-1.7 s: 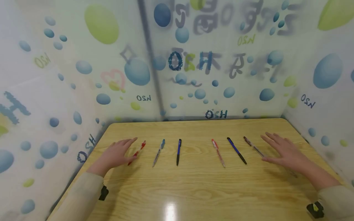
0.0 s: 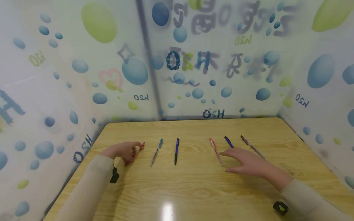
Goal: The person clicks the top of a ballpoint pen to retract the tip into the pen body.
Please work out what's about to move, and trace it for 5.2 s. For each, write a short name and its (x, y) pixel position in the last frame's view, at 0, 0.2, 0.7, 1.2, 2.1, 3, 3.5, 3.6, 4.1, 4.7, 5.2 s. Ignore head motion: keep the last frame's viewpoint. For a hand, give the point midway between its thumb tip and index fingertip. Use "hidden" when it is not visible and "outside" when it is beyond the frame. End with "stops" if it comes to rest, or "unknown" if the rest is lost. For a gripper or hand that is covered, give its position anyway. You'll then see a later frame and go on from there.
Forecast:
red ballpoint pen: (136, 154) (136, 154) (146, 149) (161, 145) (190, 146) (199, 146) (199, 143) stops
left hand: (134, 156) (135, 156) (145, 151) (161, 147) (187, 149) (196, 150) stops
right hand: (220, 162) (216, 161) (208, 154) (201, 147) (198, 136) (198, 133) stops

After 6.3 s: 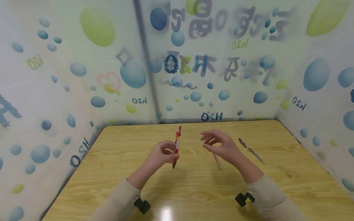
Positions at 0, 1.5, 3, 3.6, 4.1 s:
red ballpoint pen: (177, 147) (139, 148) (132, 154) stops
left hand: (175, 151) (138, 149) (132, 156) (138, 151) (150, 154)
right hand: (199, 140) (218, 166) (222, 175) (218, 165) (208, 162)

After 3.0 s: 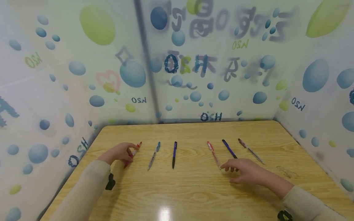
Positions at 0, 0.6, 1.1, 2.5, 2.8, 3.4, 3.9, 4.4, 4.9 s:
clear pen with light blue top: (154, 155) (154, 155) (154, 155) (159, 155) (163, 152) (175, 144) (183, 140) (190, 139) (192, 141)
left hand: (132, 156) (138, 151) (150, 154) (153, 162) (155, 158) (167, 152) (177, 149) (184, 147) (190, 148)
right hand: (222, 175) (218, 166) (208, 162) (194, 157) (193, 154) (189, 146) (192, 135) (193, 127) (192, 128)

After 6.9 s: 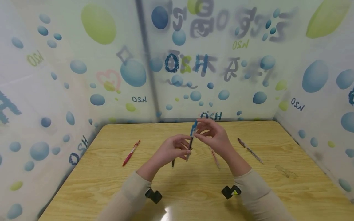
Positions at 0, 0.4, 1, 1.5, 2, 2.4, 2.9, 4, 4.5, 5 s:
clear pen with light blue top: (192, 139) (182, 140) (166, 147) (157, 150) (151, 151) (148, 153) (149, 155) (155, 154) stops
dark blue pen with black grip: (173, 163) (173, 163) (173, 163) (173, 163) (173, 163) (173, 163) (173, 163) (173, 163) (175, 157) (177, 157)
left hand: (189, 145) (177, 141) (165, 150) (155, 152) (151, 153) (150, 156) (150, 158) (173, 155) (176, 159) (176, 159)
right hand: (194, 128) (197, 135) (203, 155) (208, 164) (213, 168) (215, 169) (214, 170) (200, 157) (196, 157) (195, 157)

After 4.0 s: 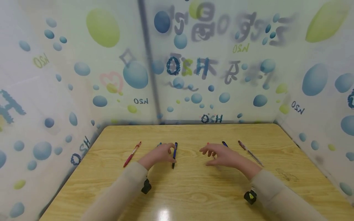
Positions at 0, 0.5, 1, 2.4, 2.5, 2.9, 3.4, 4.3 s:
dark blue pen with black grip: (175, 155) (175, 155) (177, 155) (187, 140) (189, 139) (194, 138) stops
left hand: (174, 156) (177, 161) (176, 161) (186, 145) (187, 145) (190, 144) (192, 143) (195, 144)
right hand: (200, 158) (197, 159) (196, 158) (196, 137) (196, 135) (197, 127) stops

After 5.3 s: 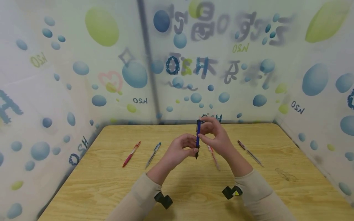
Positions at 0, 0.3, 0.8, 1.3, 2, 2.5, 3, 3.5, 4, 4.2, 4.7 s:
dark blue pen with black grip: (198, 139) (198, 138) (190, 139) (180, 147) (171, 154) (171, 153) (171, 154) (169, 161) stops
left hand: (196, 145) (194, 144) (188, 145) (178, 152) (173, 159) (172, 159) (172, 160) (174, 157) (183, 157) (187, 156) (193, 157)
right hand: (197, 127) (198, 126) (201, 136) (200, 152) (206, 161) (212, 162) (216, 161) (214, 156) (209, 156) (208, 160) (208, 163)

